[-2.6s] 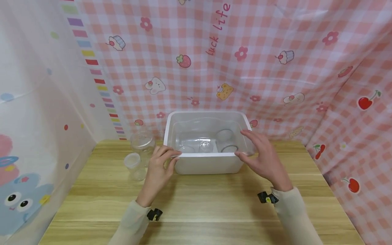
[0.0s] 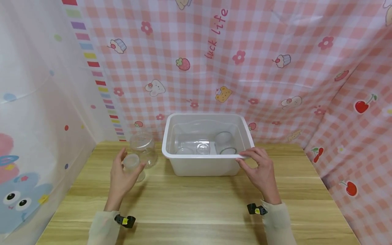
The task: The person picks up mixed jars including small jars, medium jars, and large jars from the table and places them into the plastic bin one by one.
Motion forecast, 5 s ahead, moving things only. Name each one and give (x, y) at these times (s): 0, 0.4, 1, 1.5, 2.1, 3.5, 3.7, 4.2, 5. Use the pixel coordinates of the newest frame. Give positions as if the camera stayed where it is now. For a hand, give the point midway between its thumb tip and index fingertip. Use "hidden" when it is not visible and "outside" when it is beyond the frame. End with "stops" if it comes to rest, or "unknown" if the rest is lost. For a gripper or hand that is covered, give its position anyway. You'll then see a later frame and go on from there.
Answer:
small clear jar with white lid: (134, 167) (134, 167) (135, 169) (136, 166) (137, 158) (171, 128) (179, 126) (200, 126) (208, 136)
left hand: (137, 155) (137, 162) (138, 164) (140, 162) (141, 154) (174, 126) (183, 125) (202, 125) (207, 124)

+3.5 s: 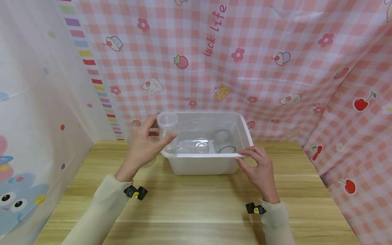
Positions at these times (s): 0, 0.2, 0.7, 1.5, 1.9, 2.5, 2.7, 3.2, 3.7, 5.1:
small clear jar with white lid: (168, 128) (177, 127) (199, 126) (206, 136) (221, 148) stops
large clear jar with clear lid: (136, 143) (136, 143) (136, 143) (136, 143) (136, 143) (136, 143) (136, 143) (136, 143) (136, 143) (142, 149)
left hand: (172, 126) (181, 125) (200, 124) (206, 123) (196, 120) (176, 116) (168, 116) (150, 118) (143, 128) (142, 144)

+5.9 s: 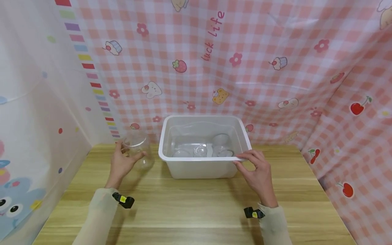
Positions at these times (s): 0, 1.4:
large clear jar with clear lid: (138, 150) (149, 121)
left hand: (138, 143) (149, 119)

